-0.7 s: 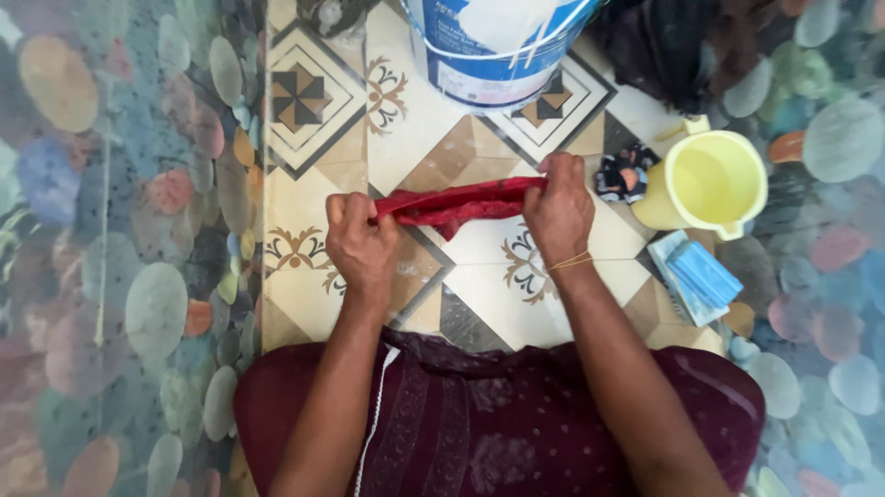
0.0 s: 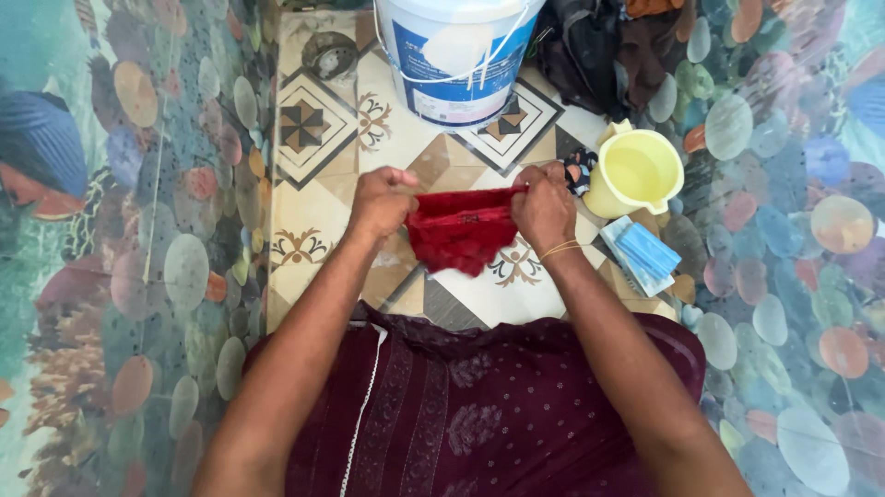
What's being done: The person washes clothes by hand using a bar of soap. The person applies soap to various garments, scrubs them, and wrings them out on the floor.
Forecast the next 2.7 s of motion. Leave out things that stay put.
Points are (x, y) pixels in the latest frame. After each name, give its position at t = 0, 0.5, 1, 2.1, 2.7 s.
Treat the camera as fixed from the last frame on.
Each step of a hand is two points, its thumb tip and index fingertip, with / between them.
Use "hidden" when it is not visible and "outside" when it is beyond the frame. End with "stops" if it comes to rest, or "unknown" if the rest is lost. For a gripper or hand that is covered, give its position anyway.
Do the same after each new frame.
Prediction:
red patterned garment: (462, 231) (519, 128) (469, 205) (458, 199) (458, 199)
blue soap bar: (647, 251) (647, 251) (647, 251) (647, 251) (651, 233)
left hand: (411, 202)/(411, 184) (427, 104)/(442, 83) (403, 244)/(398, 223) (569, 247)/(576, 212) (595, 263)/(606, 231)
right hand: (522, 190)/(518, 181) (586, 106)/(581, 94) (518, 244)/(517, 241) (625, 250)/(652, 240) (615, 256)/(646, 246)

